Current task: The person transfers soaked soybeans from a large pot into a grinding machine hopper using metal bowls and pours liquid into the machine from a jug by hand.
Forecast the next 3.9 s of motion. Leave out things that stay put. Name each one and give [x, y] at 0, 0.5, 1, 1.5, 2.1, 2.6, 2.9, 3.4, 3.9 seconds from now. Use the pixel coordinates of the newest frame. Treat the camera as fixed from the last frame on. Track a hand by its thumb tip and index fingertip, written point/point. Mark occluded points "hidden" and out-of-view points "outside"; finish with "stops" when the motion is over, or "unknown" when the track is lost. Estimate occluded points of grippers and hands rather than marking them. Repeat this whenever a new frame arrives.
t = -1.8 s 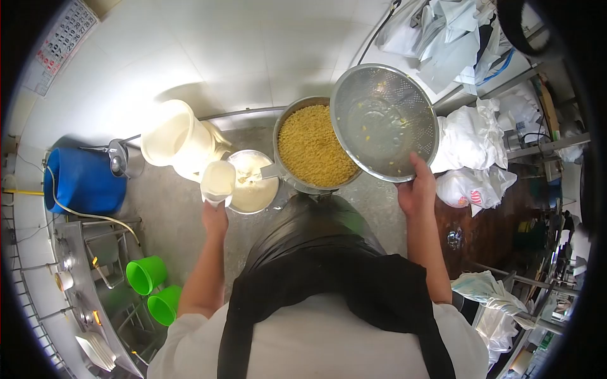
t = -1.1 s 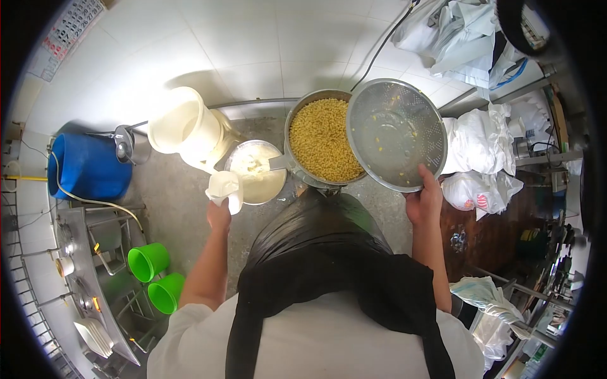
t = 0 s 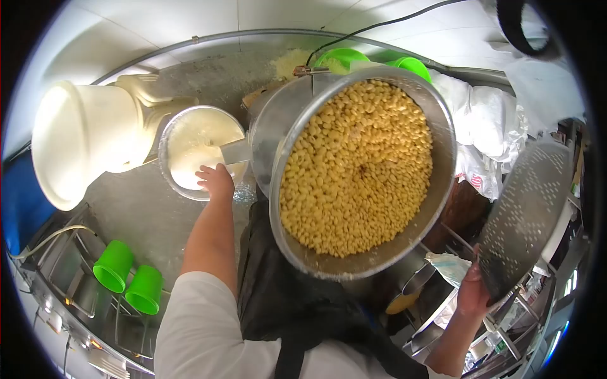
perforated metal colander bowl: [524, 220] [535, 212] [520, 221] [530, 233] [528, 232] [519, 235] stops
white plastic jug: [197, 166] [204, 162] [201, 171] [210, 294] outside [358, 378] [398, 361] [463, 333] outside
left hand: [222, 172]/[216, 168] [224, 168]/[218, 161] [201, 183]/[190, 179] [197, 308]/[160, 284] outside [413, 354]/[406, 345] [432, 343]/[433, 337] [472, 333]/[477, 330] [482, 376]/outside
right hand: [508, 273]/[510, 244] [520, 256]/[515, 224] [512, 265]/[510, 245] [519, 270]/[520, 249] [515, 269]/[517, 245] [507, 271]/[509, 249] stops

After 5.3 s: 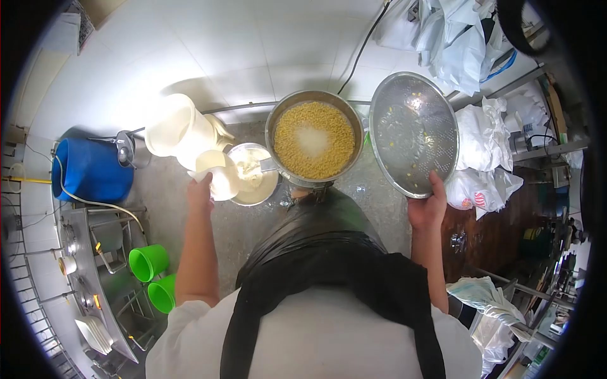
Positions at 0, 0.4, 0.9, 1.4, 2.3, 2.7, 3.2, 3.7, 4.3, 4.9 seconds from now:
perforated metal colander bowl: [414, 135] [388, 127] [360, 111] [363, 100] [399, 97] [378, 110] [407, 189] [414, 287] [413, 325] [427, 345]
white plastic jug: [217, 174] [219, 173] [221, 169] [215, 169] [209, 167] [221, 166] [228, 168] [252, 189] [393, 245] [464, 305]
left hand: [210, 171]/[208, 170] [214, 173]/[211, 174] [217, 170]/[212, 170] [211, 174]/[208, 175] [202, 167]/[203, 170] [217, 169]/[213, 167] [230, 175]/[224, 168] [254, 192]/[243, 181] [391, 248]/[390, 237] [461, 304]/[462, 301]
right hand: [433, 172]/[429, 161] [413, 163]/[410, 151] [391, 139]/[393, 128] [395, 128]/[402, 116] [430, 133]/[434, 123] [408, 138]/[415, 127] [410, 221]/[406, 214] [406, 308]/[403, 301] [403, 338]/[402, 335] [419, 355]/[417, 354]

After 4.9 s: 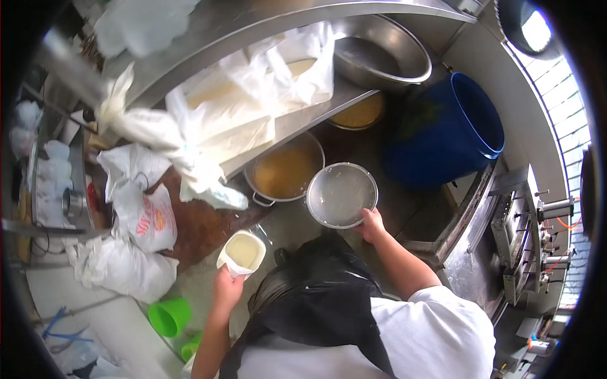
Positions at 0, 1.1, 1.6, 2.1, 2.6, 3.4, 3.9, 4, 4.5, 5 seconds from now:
perforated metal colander bowl: [341, 195] [364, 181] [309, 147] [351, 145] [344, 178] [348, 186] [348, 191] stops
white plastic jug: [242, 253] [372, 55] stops
large metal pot with handles: [284, 168] [284, 168] [280, 186] [290, 163] [306, 152] [342, 150] [346, 151] [347, 151] [352, 151] [352, 153]
left hand: [244, 270]/[238, 262] [375, 81]/[369, 73] [256, 195]/[259, 202] [257, 171]/[251, 178] [272, 149]/[269, 151] [326, 146]/[325, 152] [335, 155]/[334, 160] [336, 159]/[335, 164] [345, 168]/[341, 173] [350, 176]/[346, 180]
right hand: [360, 208]/[361, 201] [382, 190]/[380, 187] [327, 148]/[327, 131] [366, 159]/[373, 147] [349, 187]/[351, 184] [352, 191]/[354, 189] [353, 198]/[354, 194] stops

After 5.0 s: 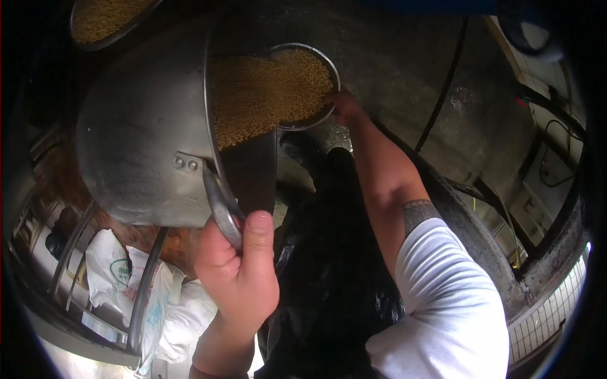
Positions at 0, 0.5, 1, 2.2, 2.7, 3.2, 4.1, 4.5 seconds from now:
perforated metal colander bowl: [305, 86] [304, 90] [285, 99] [305, 264] [286, 347] outside outside [297, 366]
large metal pot with handles: [180, 125] [183, 135] [154, 160] [127, 243] stops
left hand: [257, 212]/[253, 226] [270, 230]/[258, 233] [89, 267]/[97, 262] [301, 332]/[302, 324] [400, 310]/[403, 305] [391, 311]/[393, 305] [398, 315]/[402, 311] [376, 319]/[379, 316]
right hand: [325, 98]/[323, 81] [320, 99]/[317, 91] [314, 108]/[311, 97] [382, 265]/[354, 240] [313, 353]/[293, 340] outside outside [303, 370]/[298, 364]

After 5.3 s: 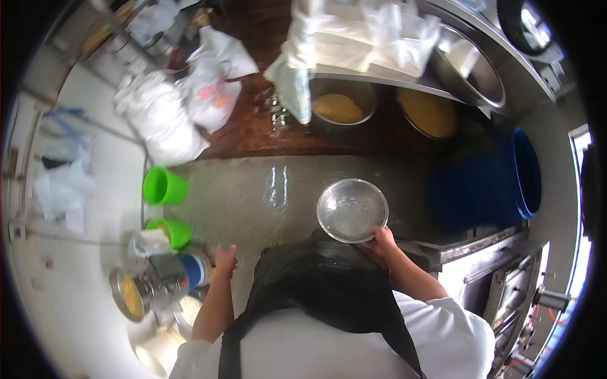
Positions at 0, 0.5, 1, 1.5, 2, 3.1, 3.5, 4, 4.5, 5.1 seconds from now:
perforated metal colander bowl: [352, 210] [391, 210] [383, 213] [388, 215] [379, 231] [408, 190] [400, 191] [415, 174] [408, 214] [410, 225]
large metal pot with handles: [341, 104] [341, 104] [347, 108] [370, 108] [402, 168] [548, 283] [533, 273] [553, 274] [478, 188] [384, 132]
left hand: [234, 244]/[227, 247] [309, 138]/[299, 138] [320, 114]/[318, 118] [343, 110]/[340, 109] [360, 107]/[358, 104] [478, 231]/[486, 265] [459, 213]/[462, 255] [468, 234]/[466, 272] [394, 124]/[386, 125] [330, 110]/[328, 107]
right hand: [371, 228]/[372, 219] [399, 231]/[402, 225] [394, 227]/[397, 228] [397, 234]/[401, 232] [385, 245]/[389, 233] [414, 206]/[416, 180] [404, 206]/[406, 179] [421, 194]/[423, 165] [420, 234]/[421, 211] [412, 253]/[413, 242]

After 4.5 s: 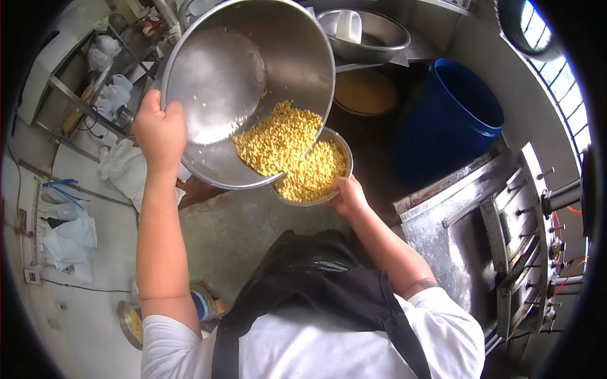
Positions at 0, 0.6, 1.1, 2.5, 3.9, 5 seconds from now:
perforated metal colander bowl: [313, 171] [353, 186] [338, 156] [239, 212] [103, 318] [274, 108]
large metal pot with handles: [248, 93] [272, 121] [299, 117] [276, 116] stops
left hand: [169, 101]/[165, 104] [230, 120]/[228, 119] [275, 117]/[274, 117] [244, 329]/[247, 335] [252, 362]/[258, 363] [236, 181]/[234, 184]
right hand: [333, 184]/[330, 164] [366, 216]/[366, 207] [350, 189]/[350, 186] [262, 210]/[254, 195] [106, 318]/[91, 314] [302, 122]/[305, 124]

